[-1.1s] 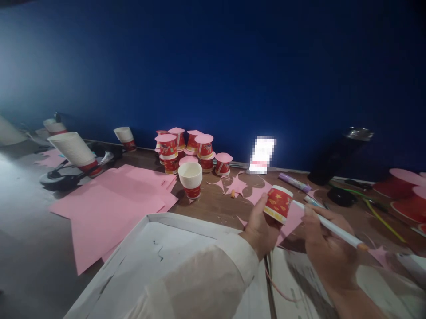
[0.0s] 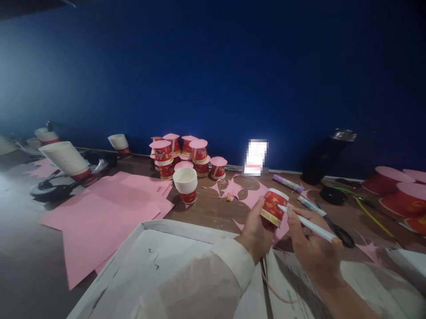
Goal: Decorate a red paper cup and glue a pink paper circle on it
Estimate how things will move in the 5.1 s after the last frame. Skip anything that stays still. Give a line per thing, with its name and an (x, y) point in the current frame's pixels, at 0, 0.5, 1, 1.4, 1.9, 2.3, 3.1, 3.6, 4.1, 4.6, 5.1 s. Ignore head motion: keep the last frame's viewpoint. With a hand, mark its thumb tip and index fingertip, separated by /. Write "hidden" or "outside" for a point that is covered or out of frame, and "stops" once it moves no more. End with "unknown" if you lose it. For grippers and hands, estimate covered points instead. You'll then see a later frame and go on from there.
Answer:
white marker with orange end: (310, 225) (311, 227) (309, 226) (322, 226) (320, 225) (318, 226) (315, 224) stops
left hand: (263, 195)/(274, 198) (263, 194)/(273, 198) (264, 195)/(272, 198) (265, 197)/(272, 198) (284, 210)/(280, 203) stops
right hand: (289, 212)/(287, 209) (290, 212)/(288, 212) (288, 212)/(287, 210) (298, 210)/(295, 210) (298, 209)/(295, 209) (296, 210)/(294, 208) (295, 210)/(293, 209) (292, 211)/(290, 211) stops

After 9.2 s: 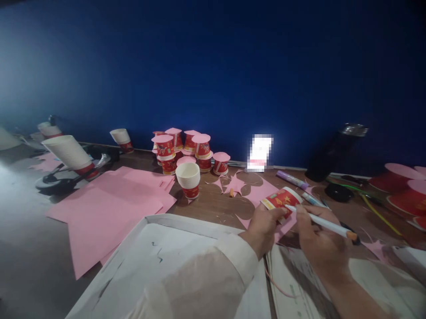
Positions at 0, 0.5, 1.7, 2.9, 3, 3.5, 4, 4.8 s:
white marker with orange end: (321, 222) (327, 223) (336, 224) (323, 220) stops
right hand: (299, 206)/(296, 211) (302, 207)/(302, 212) (310, 206)/(308, 213) (301, 206)/(297, 209) stops

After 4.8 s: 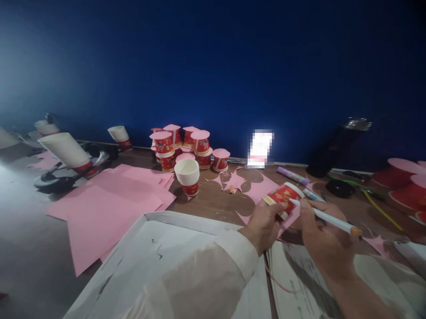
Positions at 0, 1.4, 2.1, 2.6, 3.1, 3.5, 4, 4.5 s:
white marker with orange end: (325, 216) (336, 218) (324, 218) (323, 219) (322, 217) stops
left hand: (293, 205)/(288, 195) (282, 198)/(283, 191) (283, 206)/(284, 197) (284, 207)/(282, 198) (287, 209)/(287, 200) (285, 213)/(282, 200) (284, 211)/(279, 200) (284, 208)/(283, 199)
right hand: (304, 202)/(301, 205) (312, 201)/(308, 201) (304, 206)/(301, 202) (304, 206)/(300, 202) (301, 206)/(298, 201) (300, 207)/(298, 202) (298, 205)/(296, 204) (301, 205)/(298, 206)

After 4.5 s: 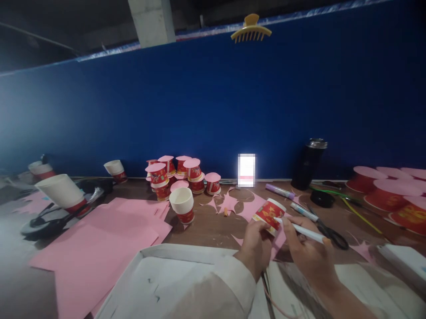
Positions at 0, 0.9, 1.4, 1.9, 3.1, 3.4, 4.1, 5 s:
red paper cup with gold pattern: (270, 216) (273, 218) (269, 214) (280, 219) (286, 218) (284, 214) (290, 222) (269, 218)
white marker with orange end: (302, 230) (303, 229) (310, 227) (307, 223) (310, 216) (310, 215) (321, 227) (311, 227)
left hand: (272, 226)/(270, 217) (275, 231)/(273, 217) (269, 223)/(267, 211) (281, 232)/(278, 215) (299, 238)/(301, 227) (289, 228)/(287, 216) (302, 235)/(304, 225) (260, 207)/(272, 207)
right hand: (285, 221)/(283, 222) (286, 220)/(285, 218) (298, 216)/(296, 206) (291, 210)/(280, 211) (294, 206)/(281, 213) (296, 205)/(285, 206) (296, 206)/(286, 210) (293, 220)/(290, 213)

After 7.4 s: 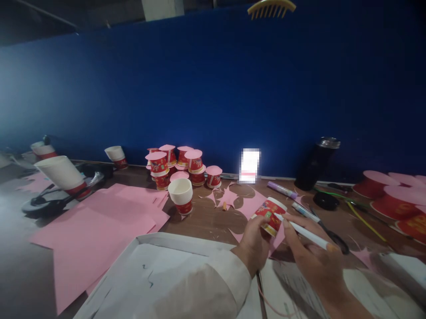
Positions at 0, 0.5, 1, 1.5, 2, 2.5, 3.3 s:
white marker with orange end: (304, 231) (306, 231) (305, 231) (301, 232) (301, 232) (305, 232) (313, 231)
right hand: (286, 224)/(283, 219) (288, 222)/(285, 217) (287, 223)/(284, 219) (285, 224)/(281, 220) (284, 225)/(280, 220) (288, 222)/(286, 218) (293, 219)/(292, 215)

